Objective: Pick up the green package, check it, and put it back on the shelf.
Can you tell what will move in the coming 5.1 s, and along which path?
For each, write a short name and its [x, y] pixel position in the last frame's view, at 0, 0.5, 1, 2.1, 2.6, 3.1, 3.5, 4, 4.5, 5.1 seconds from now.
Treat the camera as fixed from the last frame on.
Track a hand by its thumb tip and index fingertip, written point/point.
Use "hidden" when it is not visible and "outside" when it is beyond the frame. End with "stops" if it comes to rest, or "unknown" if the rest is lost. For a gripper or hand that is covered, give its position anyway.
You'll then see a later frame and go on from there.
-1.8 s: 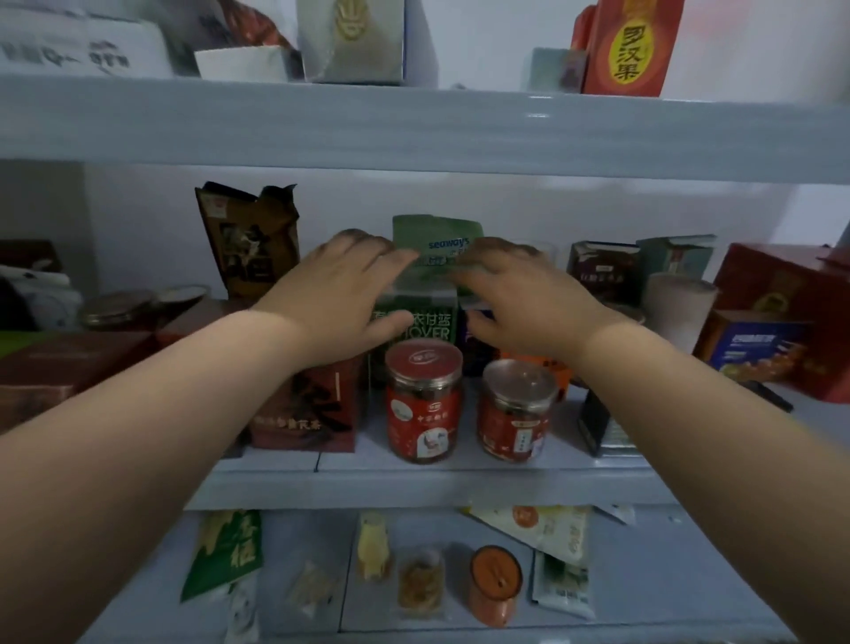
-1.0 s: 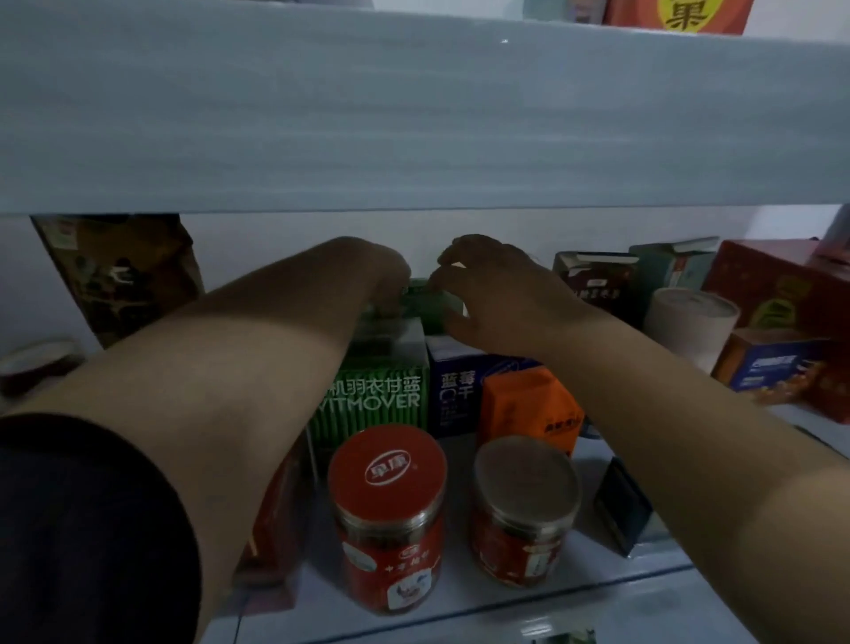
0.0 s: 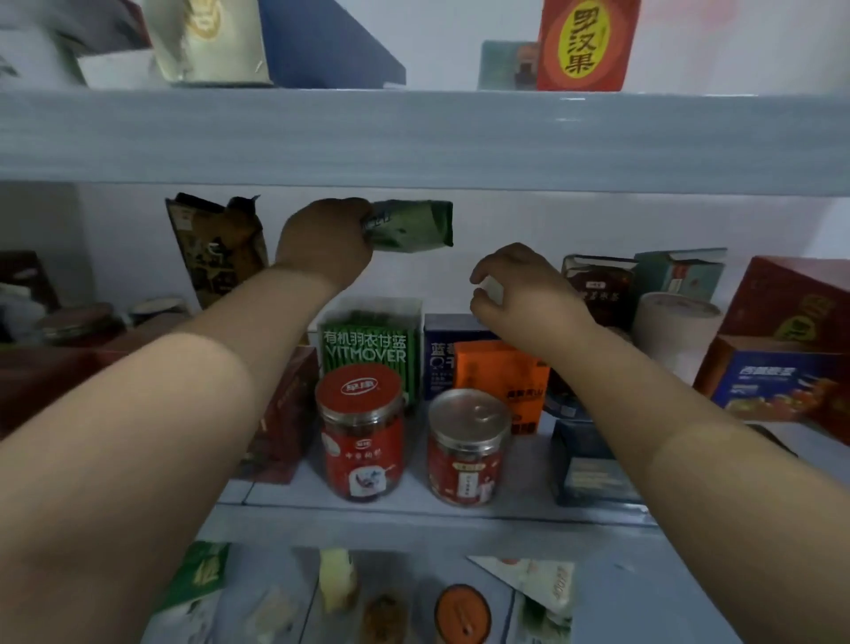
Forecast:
green Seaways laundry pod pouch: [398, 226] [440, 297] [432, 453] [526, 606] [606, 599] [524, 552] [491, 567] [465, 638] [472, 462] [393, 251]
left hand: [359, 225]/[356, 230] [348, 283]/[332, 302] [402, 375]/[360, 184] outside/[528, 620] outside/[463, 622] outside/[470, 620] outside/[443, 617] outside/[353, 594] [395, 463]/[366, 352] [362, 379]/[358, 300]
right hand: [479, 291]/[473, 276] [469, 366]/[504, 253] [516, 575]/[513, 504] outside/[582, 629] outside/[648, 630] outside/[550, 619] outside/[585, 565] outside/[425, 526] [537, 472]/[469, 422] [439, 258]/[400, 223]

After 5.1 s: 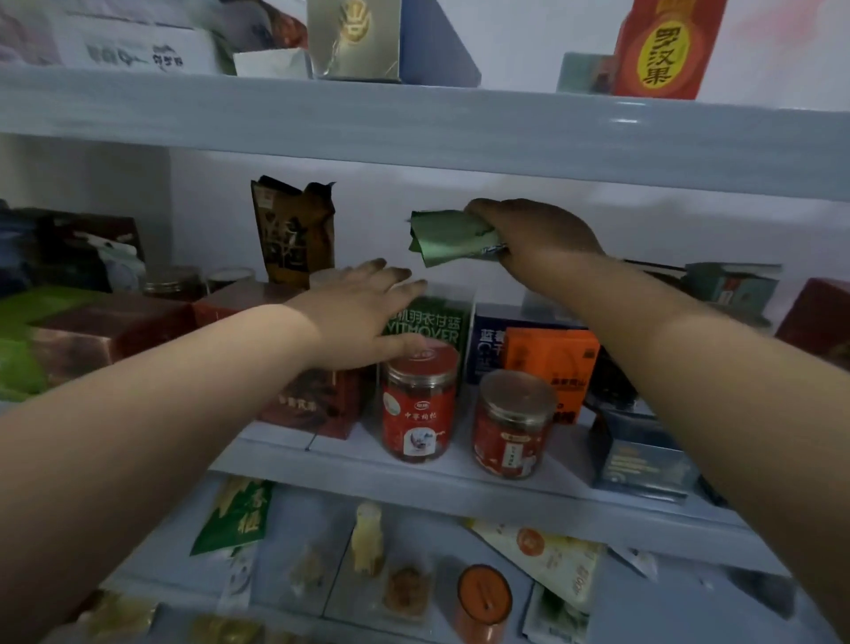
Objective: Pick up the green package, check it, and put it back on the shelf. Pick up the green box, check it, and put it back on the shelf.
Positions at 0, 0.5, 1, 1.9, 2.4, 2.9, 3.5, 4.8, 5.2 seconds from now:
green Seaways laundry pod pouch: [461, 236] [462, 273] [464, 279] [464, 266] [468, 273] stops
green Vitmover kale box: [432, 321] [432, 321] [432, 321] [425, 322] [434, 296] [469, 247] [456, 387] [182, 639] [233, 640]
left hand: [432, 340]/[426, 277] [433, 322]/[449, 311] [426, 306]/[451, 306] [415, 332]/[438, 278] [427, 313]/[450, 241] [452, 308]/[442, 205] [463, 442]/[350, 256] outside/[155, 633] outside
right hand: [501, 246]/[469, 213] [456, 261]/[458, 235] [461, 284]/[461, 239] [469, 273]/[468, 237] [506, 243]/[507, 210] [514, 275]/[508, 225] [527, 358]/[470, 357] outside/[274, 594] [296, 636]/[307, 595]

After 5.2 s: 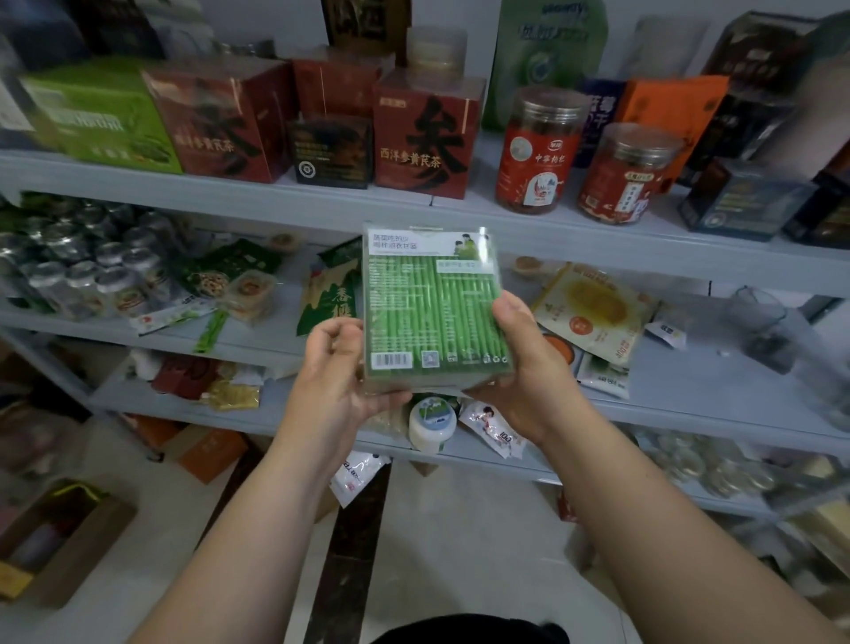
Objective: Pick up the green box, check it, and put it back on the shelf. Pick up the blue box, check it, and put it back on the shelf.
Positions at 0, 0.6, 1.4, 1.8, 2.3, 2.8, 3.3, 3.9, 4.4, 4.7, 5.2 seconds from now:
green Vitmover kale box: [433, 308] [399, 339] [496, 292] [650, 204] outside outside [545, 15] [542, 50] [572, 87] stops
blue dried blueberry box: [602, 113] [602, 113] [602, 113] [602, 113] [602, 113] [602, 113] [602, 113] [602, 113] [602, 113] [592, 117] outside
left hand: [356, 316]/[368, 325] [375, 359]/[368, 337] [426, 295]/[427, 288] [639, 237]/[528, 165] [755, 51]/outside [598, 170]/[574, 92] [552, 171]/[580, 87] [578, 67]/[581, 29] [615, 76]/[610, 51] [610, 98]/[617, 76] [672, 7]/outside
right hand: [487, 299]/[468, 296] [445, 351]/[444, 298] [555, 275]/[568, 203] [678, 174]/[676, 105] outside [686, 39]/outside [554, 52]/outside [580, 66]/[563, 31] [667, 86]/[655, 76] [674, 103]/[656, 73] [706, 85]/[696, 62]

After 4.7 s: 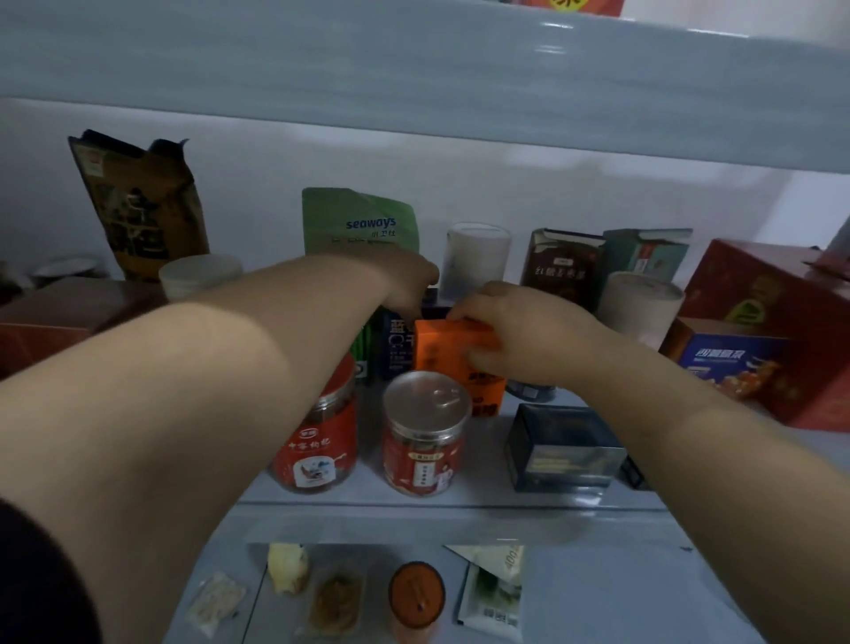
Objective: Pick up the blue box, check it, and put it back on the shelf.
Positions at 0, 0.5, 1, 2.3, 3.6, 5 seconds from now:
blue dried blueberry box: [405, 335] [479, 242] [614, 313] outside outside outside
left hand: [419, 317]/[429, 288] [439, 259]/[447, 209] [524, 326]/[538, 187] outside outside outside
right hand: [465, 349]/[446, 311] [486, 341]/[477, 308] [585, 361]/[631, 266] outside/[733, 553] outside/[819, 634] outside/[749, 525]

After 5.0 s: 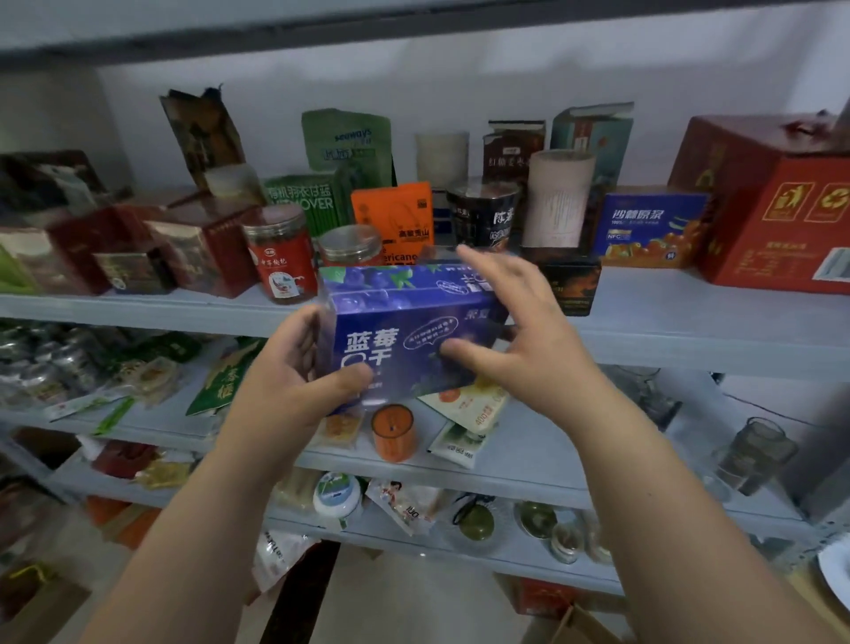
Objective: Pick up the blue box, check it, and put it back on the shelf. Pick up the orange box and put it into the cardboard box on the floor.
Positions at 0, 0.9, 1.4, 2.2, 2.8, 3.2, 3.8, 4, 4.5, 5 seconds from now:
blue dried blueberry box: [414, 329] [366, 108] [358, 140] [394, 225] stops
orange Americano coffee box: [394, 223] [394, 223] [394, 223] [393, 207] [386, 157] [398, 293] [411, 430] [428, 453] [461, 426] [437, 445]
left hand: [372, 373]/[361, 320] [343, 214]/[348, 171] [356, 207]/[368, 199] [373, 189]/[368, 177] [335, 126]/[330, 89] [352, 322]/[332, 264] [413, 445]/[389, 389] [460, 504]/[436, 415] [441, 471]/[434, 424] [391, 422]/[392, 389]
right hand: [444, 343]/[460, 246] [428, 152]/[422, 83] [397, 157]/[395, 127] [401, 138]/[395, 148] [406, 157]/[409, 124] [419, 272]/[418, 251] [435, 415]/[422, 381] [414, 470]/[439, 380] [474, 445]/[492, 393] [471, 415]/[463, 422]

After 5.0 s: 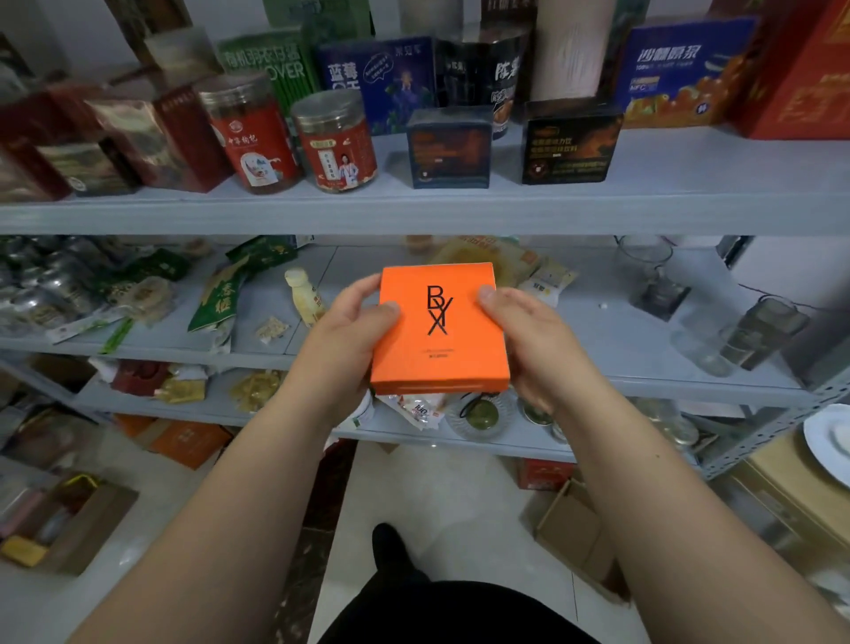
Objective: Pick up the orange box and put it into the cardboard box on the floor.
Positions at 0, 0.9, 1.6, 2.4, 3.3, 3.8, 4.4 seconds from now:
orange Americano coffee box: [440, 328] [122, 422] outside outside [8, 513] [60, 526] [64, 530]
left hand: [390, 306]/[389, 274] [59, 403]/[62, 398] outside outside outside [34, 551]/[14, 541] [48, 554]/[33, 543]
right hand: [475, 293]/[467, 301] [148, 388]/[152, 366] outside outside [12, 504]/[8, 504] [63, 522]/[62, 517] [69, 518]/[66, 517]

